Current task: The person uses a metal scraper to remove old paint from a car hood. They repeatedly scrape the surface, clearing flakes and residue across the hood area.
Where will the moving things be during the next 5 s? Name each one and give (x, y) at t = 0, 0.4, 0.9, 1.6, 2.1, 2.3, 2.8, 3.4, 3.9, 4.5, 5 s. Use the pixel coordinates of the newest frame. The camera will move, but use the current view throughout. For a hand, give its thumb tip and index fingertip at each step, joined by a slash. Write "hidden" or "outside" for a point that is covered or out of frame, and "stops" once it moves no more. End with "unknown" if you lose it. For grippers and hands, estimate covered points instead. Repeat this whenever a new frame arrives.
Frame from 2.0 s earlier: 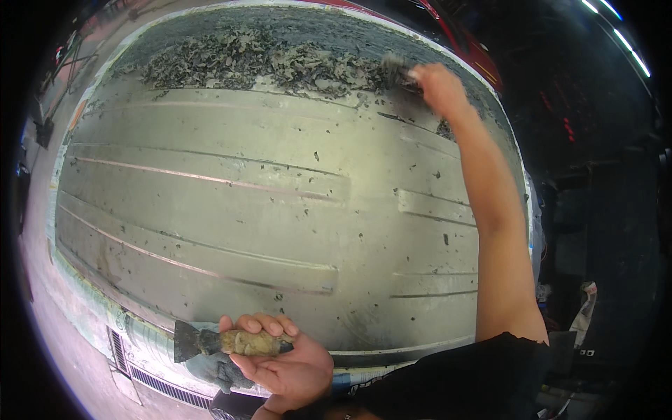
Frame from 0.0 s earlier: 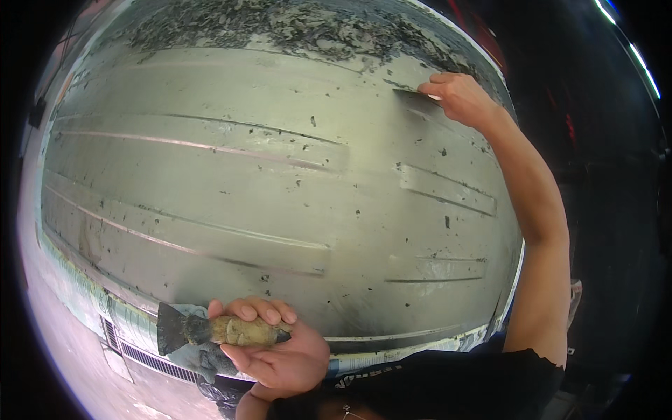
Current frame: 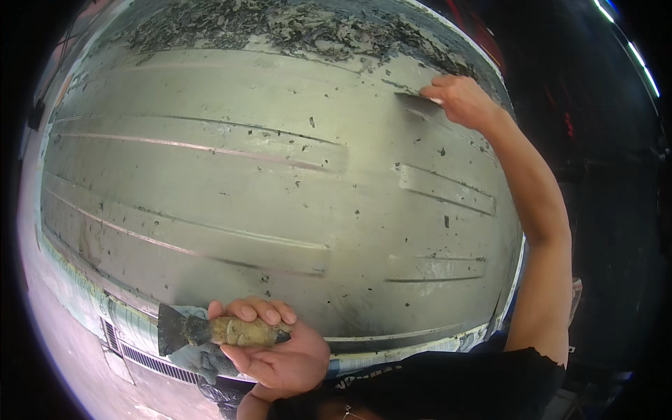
wide metal scraper with white grip: (419, 99) (408, 84) (435, 61) (436, 81) (465, 116) (456, 90) (492, 117) (497, 85) (464, 119) (449, 95) (465, 80)
left hand: (216, 352)/(213, 303) (219, 345)/(216, 296) (218, 346)/(215, 298) (217, 345)/(213, 297) (225, 336)/(219, 290) (227, 338)/(220, 290) (228, 344)/(222, 292) (232, 346)/(220, 294) stops
right hand: (441, 100)/(429, 96) (433, 92)/(419, 86) (450, 70)/(440, 61) (455, 89)/(443, 77) (482, 129)/(474, 120) (474, 100)/(466, 90) (501, 125)/(500, 119) (503, 92)/(499, 88) (476, 125)/(471, 118) (464, 104)/(456, 94) (478, 93)/(471, 82)

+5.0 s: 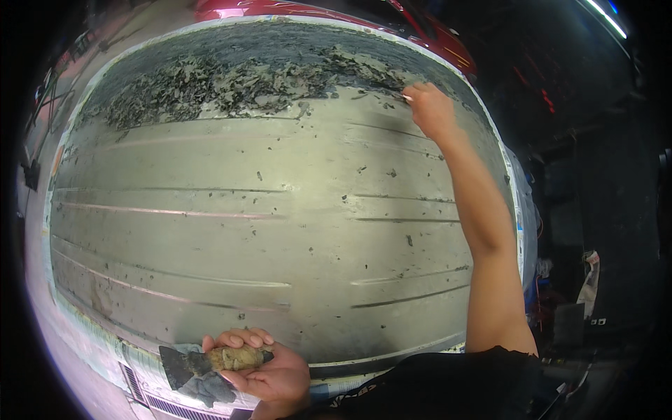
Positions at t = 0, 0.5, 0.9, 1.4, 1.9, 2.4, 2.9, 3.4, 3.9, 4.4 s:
wide metal scraper with white grip: (398, 96) (371, 150) (386, 118) (381, 100) (362, 133) (360, 136) (363, 132) (449, 109) (415, 83) (407, 153)
right hand: (414, 104)/(404, 95) (393, 158)/(383, 151) (399, 127)/(390, 120) (389, 105)/(380, 98) (388, 136)/(366, 128) (388, 139)/(366, 132) (388, 139)/(364, 130) (454, 110)/(454, 98) (434, 77)/(434, 74) (421, 148)/(423, 150)

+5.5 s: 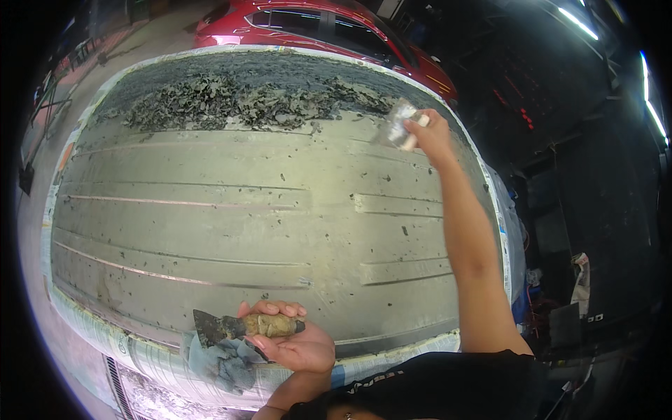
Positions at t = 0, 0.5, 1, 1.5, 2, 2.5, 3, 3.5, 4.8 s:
wide metal scraper with white grip: (398, 127) (371, 176) (477, 155) (452, 174) (454, 168) (456, 162) (452, 167) (456, 173) (430, 162)
left hand: (246, 340)/(243, 303) (246, 338)/(243, 302) (246, 339)/(238, 301) (248, 341)/(229, 304) (248, 346)/(224, 308) (249, 347)/(225, 311) (252, 347)/(227, 308) (254, 348)/(229, 309) (265, 341)/(233, 306)
right hand: (407, 123)/(415, 117) (380, 176)/(390, 168) (486, 156)/(483, 156) (457, 162)/(456, 157) (457, 158)/(456, 157) (454, 155)/(456, 153) (450, 157)/(451, 154) (456, 160)/(457, 159) (428, 151)/(422, 146)

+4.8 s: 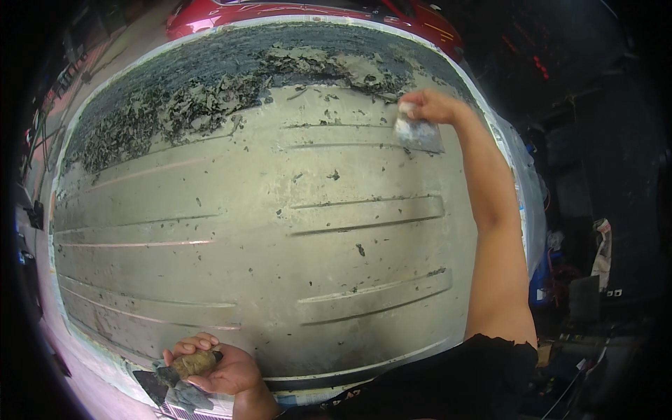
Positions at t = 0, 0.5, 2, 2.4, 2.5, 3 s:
wide metal scraper with white grip: (416, 129) (424, 109) (373, 108) (352, 107) (331, 100) (325, 104)
right hand: (410, 115)/(403, 109) (425, 98)/(415, 90) (370, 92)/(359, 81) (346, 91)/(336, 83) (331, 83)/(323, 74) (317, 86)/(305, 76)

